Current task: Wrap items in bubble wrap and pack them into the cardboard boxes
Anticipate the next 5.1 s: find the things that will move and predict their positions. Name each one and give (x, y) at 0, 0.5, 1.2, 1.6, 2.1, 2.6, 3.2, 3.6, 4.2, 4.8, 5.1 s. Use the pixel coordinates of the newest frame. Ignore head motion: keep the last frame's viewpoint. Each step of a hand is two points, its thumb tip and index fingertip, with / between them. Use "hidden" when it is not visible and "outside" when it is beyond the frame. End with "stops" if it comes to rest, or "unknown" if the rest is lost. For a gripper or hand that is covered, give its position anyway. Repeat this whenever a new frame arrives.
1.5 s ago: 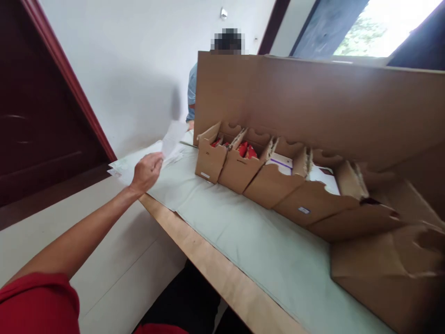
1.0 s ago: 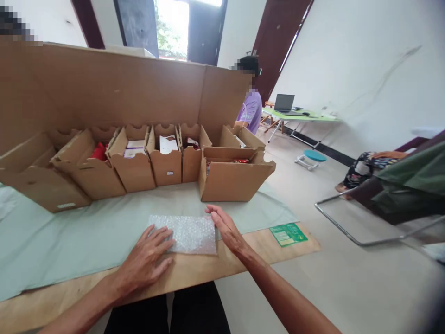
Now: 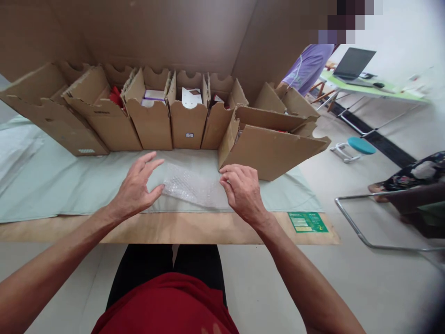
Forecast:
clear bubble wrap sheet: (191, 186) (189, 198) (185, 182) (187, 182) (183, 184) (180, 184) (175, 192) (177, 195) (182, 192) (185, 191) (190, 191)
left hand: (162, 182)/(165, 162) (165, 183)/(169, 184) (149, 211)/(160, 209) (171, 197)/(175, 195) (172, 183)/(174, 171) (158, 179)/(157, 185) (175, 193)/(175, 174) (177, 184)/(176, 157) (169, 196)/(174, 181) (165, 233)/(175, 201) (157, 208)/(163, 205)
right hand: (223, 178)/(221, 183) (217, 190)/(220, 198) (211, 167)/(210, 168) (211, 155)/(202, 153) (194, 188)/(192, 176) (189, 192)/(188, 179) (178, 188)/(177, 172) (188, 189)/(186, 172) (199, 197)/(196, 184) (213, 214)/(207, 217) (223, 201)/(220, 206)

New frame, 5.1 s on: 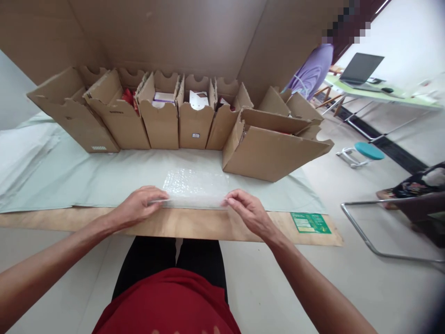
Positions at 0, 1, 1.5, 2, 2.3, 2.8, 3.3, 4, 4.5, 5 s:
clear bubble wrap sheet: (196, 187) (197, 188) (196, 200) (189, 201) (185, 189) (183, 189) (185, 197) (184, 191) (203, 228) (262, 197)
left hand: (164, 203)/(170, 201) (166, 185)/(165, 178) (171, 169)/(176, 168) (181, 233)/(192, 215) (179, 197)/(180, 187) (183, 202)/(182, 186) (172, 197)/(175, 191) (166, 199)/(161, 187) (195, 227)/(200, 232) (243, 147)/(252, 123)
right hand: (228, 198)/(224, 203) (223, 187)/(224, 177) (213, 215)/(212, 191) (202, 212)/(198, 206) (197, 194)/(198, 181) (196, 204)/(188, 201) (195, 200)/(190, 192) (192, 192)/(194, 193) (204, 227)/(198, 204) (272, 192)/(276, 203)

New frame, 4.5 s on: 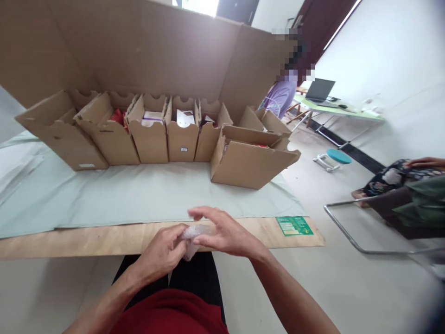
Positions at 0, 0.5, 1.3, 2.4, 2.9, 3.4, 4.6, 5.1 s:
clear bubble wrap sheet: (193, 238) (244, 205) (278, 166) hidden hidden hidden hidden hidden
cardboard box with red and clear snack packet: (250, 160) (250, 160) (257, 160) (259, 158) (262, 166) (167, 170) (210, 181) (188, 173)
left hand: (186, 238)/(191, 243) (225, 159)/(232, 138) (231, 164)/(238, 167) (225, 162)/(223, 138) (239, 165)/(231, 153) (131, 182)/(138, 178) (169, 192)/(167, 179) (159, 184)/(157, 171)
right hand: (194, 238)/(187, 215) (253, 198)/(258, 208) (289, 158)/(279, 161) (321, 155)/(314, 155) (289, 174)/(276, 172) (216, 177)/(209, 161) (242, 188)/(240, 176) (220, 211)/(226, 189)

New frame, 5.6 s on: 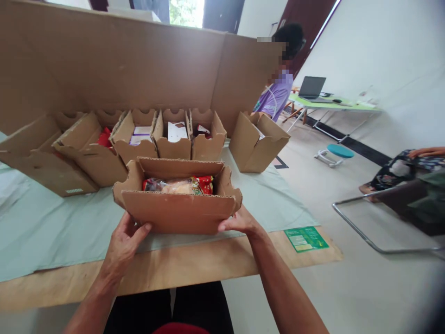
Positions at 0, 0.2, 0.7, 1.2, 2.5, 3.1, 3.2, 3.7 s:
cardboard box with red and clear snack packet: (179, 198) (198, 208) (270, 194) (250, 166) (234, 136) stops
cardboard box with dark red pouch: (208, 137) (208, 137) (208, 137) (208, 137) (208, 137) (220, 172) (236, 196) (265, 223)
left hand: (151, 221)/(146, 207) (166, 220)/(162, 207) (209, 210)/(207, 193) (207, 217)/(213, 211) (207, 217)/(213, 211) (181, 185)/(174, 175) (177, 181)/(173, 172) (195, 233)/(197, 212)
right hand: (216, 233)/(218, 178) (229, 245)/(247, 190) (273, 215)/(322, 201) (240, 179)/(285, 172) (227, 159)/(226, 145) (243, 189)/(238, 188) (280, 222)/(271, 217) (276, 258)/(279, 243)

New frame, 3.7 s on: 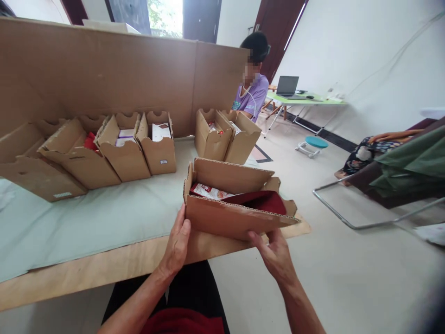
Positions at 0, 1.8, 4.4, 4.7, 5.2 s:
cardboard box with dark red pouch: (236, 202) (185, 200) (233, 159) stops
clear bubble wrap sheet: hidden hidden outside (109, 226) (161, 229)
left hand: (180, 218)/(183, 202) (148, 244)/(145, 237) outside (47, 240)/(78, 227) (136, 197)/(137, 198)

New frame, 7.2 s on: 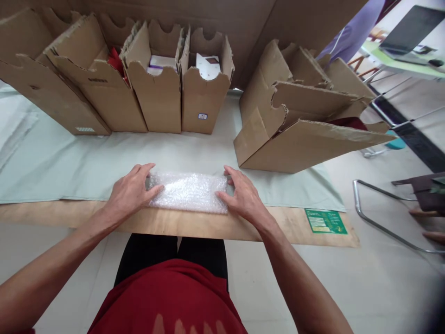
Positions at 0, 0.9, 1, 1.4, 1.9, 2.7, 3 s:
clear bubble wrap sheet: (188, 191) (194, 199) (194, 197) (192, 189) (186, 183) (218, 226) (280, 215)
left hand: (158, 183)/(154, 167) (191, 238)/(201, 216) (189, 237)/(201, 216) (184, 215)/(191, 209) (181, 190)/(177, 176) (212, 217)/(208, 188) (269, 188)/(287, 151)
right hand: (217, 190)/(219, 168) (214, 214)/(214, 192) (212, 213)/(209, 197) (218, 212)/(215, 195) (197, 206)/(184, 195) (226, 237)/(219, 190) (282, 215)/(279, 210)

